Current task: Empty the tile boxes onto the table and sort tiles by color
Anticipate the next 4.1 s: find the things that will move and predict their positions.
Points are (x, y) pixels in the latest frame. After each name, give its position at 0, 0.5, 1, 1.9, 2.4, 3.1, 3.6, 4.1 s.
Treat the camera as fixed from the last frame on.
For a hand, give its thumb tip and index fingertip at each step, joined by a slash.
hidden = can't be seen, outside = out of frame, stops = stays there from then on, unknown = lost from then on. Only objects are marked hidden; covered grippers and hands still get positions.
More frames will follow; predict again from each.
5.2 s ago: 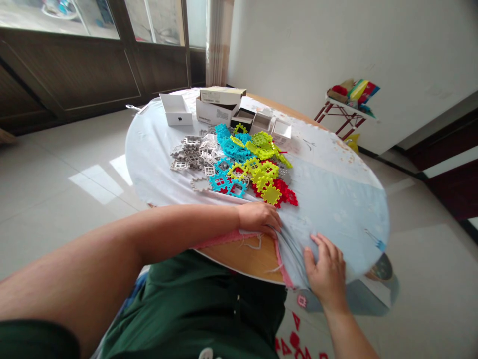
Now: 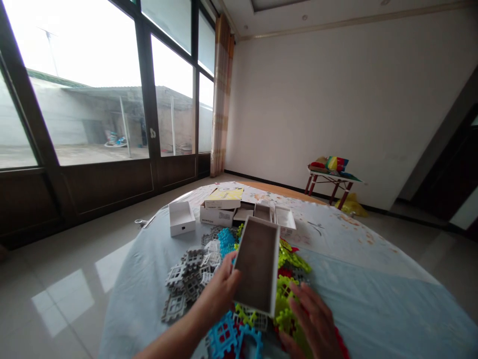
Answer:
shallow white box tray with brown interior: (256, 265) hidden hidden (168, 230) (173, 217) (179, 205) (196, 207) (196, 207)
right hand: (289, 327)/(286, 303) (310, 312)/(307, 292) (313, 310)/(308, 295) (330, 295)/(325, 287) (333, 298)/(330, 292) (333, 298)/(329, 294) (331, 295)/(326, 289) (322, 303)/(326, 287)

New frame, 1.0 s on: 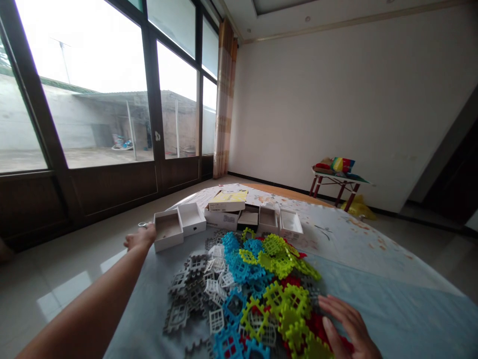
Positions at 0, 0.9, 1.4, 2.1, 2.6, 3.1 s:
shallow white box tray with brown interior: hidden (170, 236) (177, 222) (182, 209) (200, 211) (200, 211)
right hand: (327, 325)/(321, 308) (344, 308)/(338, 298) (347, 311)/(343, 304) (347, 311)/(342, 305) (346, 308)/(339, 300) (336, 317)/(339, 299)

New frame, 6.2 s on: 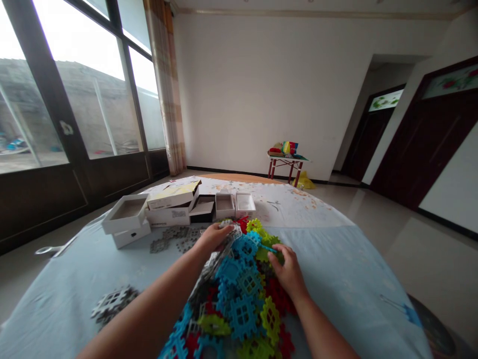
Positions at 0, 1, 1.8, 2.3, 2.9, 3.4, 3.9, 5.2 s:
shallow white box tray with brown interior: (126, 212) (126, 212) (126, 212) (126, 212) (123, 204) (131, 201) stops
white box with black logo: (131, 234) (131, 234) (131, 234) (131, 234) (126, 225) (134, 219) stops
pile of colorful plastic tiles: (233, 289) (221, 295) (225, 273) (222, 265) (222, 265) (222, 265) (223, 264) (216, 294)
left hand: (235, 225)/(232, 230) (174, 266)/(173, 256) (171, 224)/(170, 219) (168, 218)/(167, 218) (120, 218)/(113, 217) (138, 208)/(134, 203) (203, 225)/(204, 222) (181, 243)/(184, 243)
right hand: (271, 253)/(274, 248) (260, 340)/(239, 316) (237, 325)/(233, 284) (239, 303)/(231, 283) (239, 314)/(233, 289) (240, 304)/(231, 282) (238, 304)/(232, 283) (228, 295)/(229, 253)

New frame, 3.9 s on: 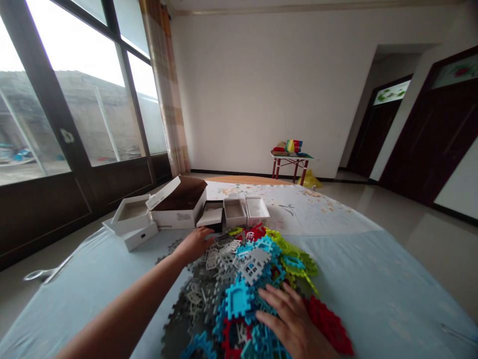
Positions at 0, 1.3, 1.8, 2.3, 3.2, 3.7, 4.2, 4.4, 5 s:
pile of colorful plastic tiles: (243, 289) (241, 334) (242, 332) (240, 328) (243, 307) (245, 309) (245, 308) (245, 308) (241, 301)
left hand: (213, 237)/(214, 233) (190, 264)/(193, 260) (174, 266)/(179, 261) (184, 251)/(181, 246) (166, 258)/(177, 255) (186, 260)/(189, 251) (183, 264)/(186, 253) (179, 264)/(182, 254) (205, 244)/(203, 242)
right hand: (268, 348)/(257, 316) (254, 335)/(248, 274) outside (282, 342)/(272, 295) (244, 347)/(235, 323) outside (284, 355)/(283, 295) (297, 330)/(296, 288) (305, 294)/(305, 270)

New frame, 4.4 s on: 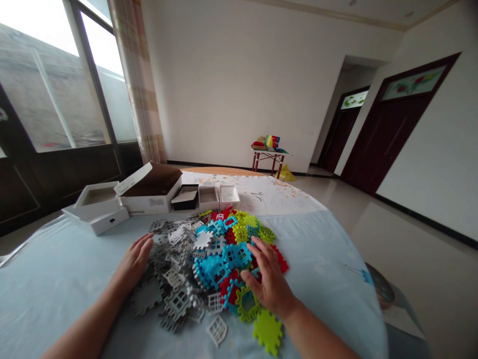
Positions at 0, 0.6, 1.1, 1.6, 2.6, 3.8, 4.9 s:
shallow white box tray with brown interior: (98, 199) (98, 199) (98, 199) (98, 199) (98, 199) (100, 197) (155, 190)
large white box with yellow hinged lid: (149, 190) (149, 190) (149, 190) (149, 190) (149, 190) (184, 188) (184, 188)
pile of colorful plastic tiles: (210, 271) (211, 271) (222, 274) (219, 273) (214, 264) stops
left hand: (151, 242)/(154, 236) (177, 226)/(176, 225) (208, 249)/(206, 226) (197, 235)/(201, 218) (167, 202)/(165, 193) (118, 206)/(90, 197) unknown
right hand: (245, 276)/(248, 248) (258, 257)/(262, 240) (259, 261)/(260, 244) (246, 247)/(250, 233) (256, 242)/(255, 232) (255, 246)/(255, 235) (254, 247)/(254, 236)

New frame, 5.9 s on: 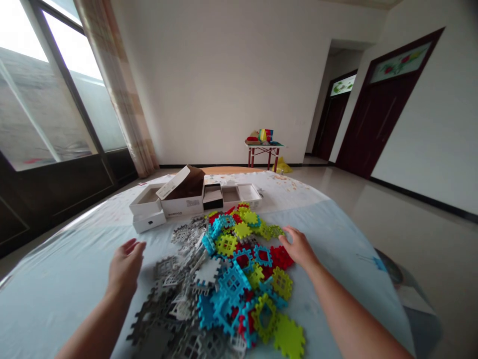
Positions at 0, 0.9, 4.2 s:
pile of colorful plastic tiles: (220, 279) (219, 283) (230, 262)
right hand: (280, 235)/(279, 229) (241, 280)/(232, 253) (281, 216)/(284, 208)

